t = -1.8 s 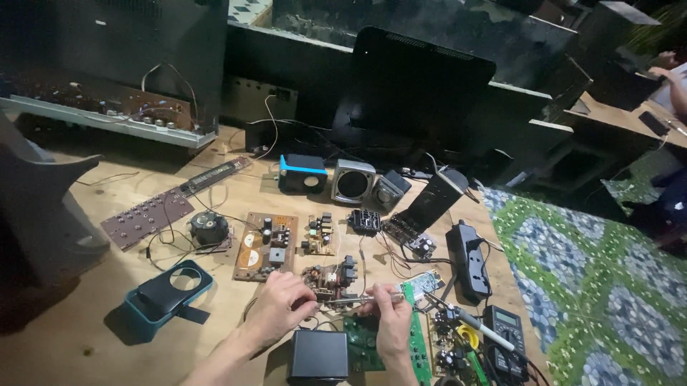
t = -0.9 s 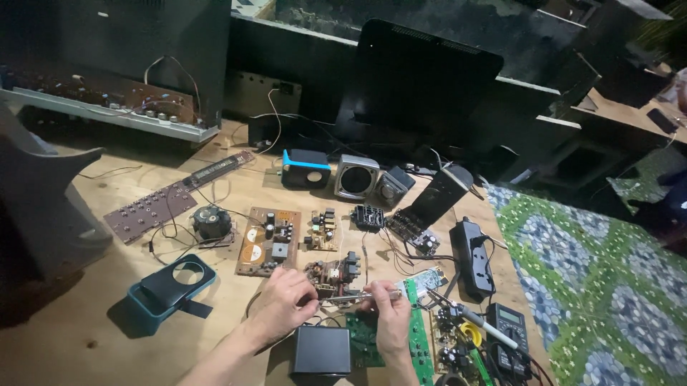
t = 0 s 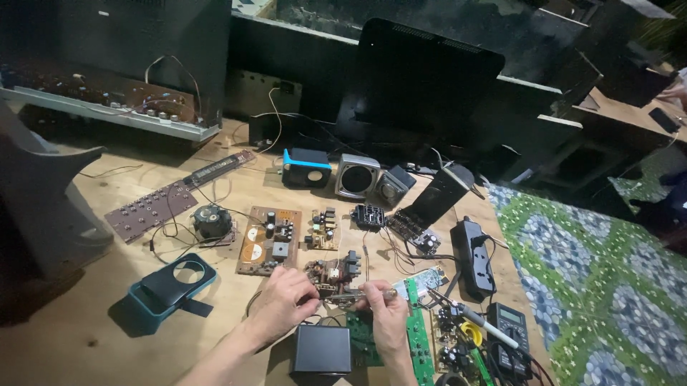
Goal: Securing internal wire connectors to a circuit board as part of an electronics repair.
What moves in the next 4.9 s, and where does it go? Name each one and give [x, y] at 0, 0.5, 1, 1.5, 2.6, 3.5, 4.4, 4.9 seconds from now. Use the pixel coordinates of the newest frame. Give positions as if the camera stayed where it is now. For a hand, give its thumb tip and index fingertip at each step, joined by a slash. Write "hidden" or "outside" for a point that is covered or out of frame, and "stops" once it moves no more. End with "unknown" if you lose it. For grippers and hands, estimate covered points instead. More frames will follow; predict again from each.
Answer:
small metal screwdriver: [360, 296] [358, 296] [357, 297] [352, 301] [351, 297] [354, 299] [378, 311] hidden
left hand: [320, 300]/[313, 301] [321, 298]/[313, 301] [321, 301]/[314, 301] [320, 300]/[313, 300] [304, 301]/[296, 303] [320, 306]/[317, 298] [323, 299]/[317, 299] [330, 296]/[329, 295]
right hand: [369, 287]/[360, 290] [365, 289]/[357, 295] [360, 289]/[354, 297] [346, 299]/[342, 303] [360, 290]/[354, 299] [358, 290]/[352, 297] [385, 306]/[400, 323] [329, 292]/[328, 295]

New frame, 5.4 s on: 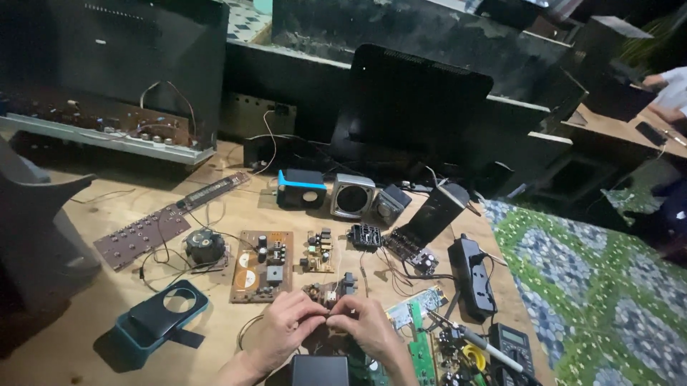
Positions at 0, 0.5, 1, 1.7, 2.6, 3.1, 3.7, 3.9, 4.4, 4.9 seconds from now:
left hand: [325, 319]/[323, 315] [321, 318]/[323, 314] [323, 318]/[319, 319] [321, 318]/[318, 319] [319, 315]/[316, 318] [318, 315]/[315, 317] [319, 315]/[316, 316] [318, 315]/[316, 316] [306, 301]/[310, 309] [316, 310]/[311, 315]
right hand: [326, 319]/[328, 322] [324, 314]/[329, 322] [324, 315]/[328, 325] [324, 320]/[325, 321] [326, 313]/[327, 321] [326, 314]/[327, 318] [330, 308]/[332, 320] [327, 309]/[330, 322] [330, 307]/[333, 318] [343, 298]/[338, 311]

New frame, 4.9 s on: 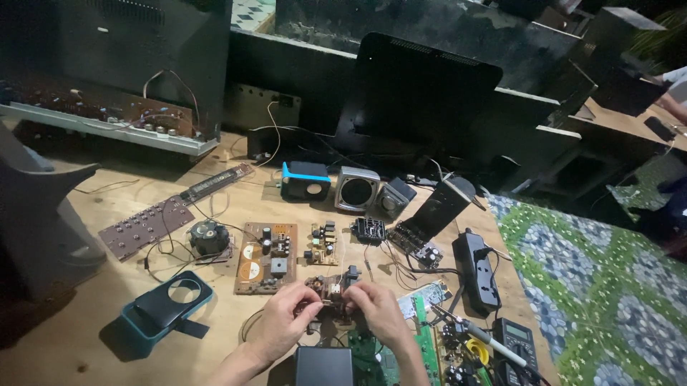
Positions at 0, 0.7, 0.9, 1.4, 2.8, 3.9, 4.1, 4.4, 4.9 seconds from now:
left hand: [321, 303]/[316, 307] [320, 303]/[315, 310] [319, 303]/[314, 310] [331, 311]/[328, 303] [328, 314]/[325, 314] stops
right hand: [348, 291]/[343, 304] [333, 309]/[333, 309] [335, 307]/[337, 310] [334, 310]/[335, 313] [329, 311]/[331, 319] [331, 312]/[333, 320] [329, 316]/[329, 319] [331, 313]/[332, 321] [331, 311]/[333, 318]

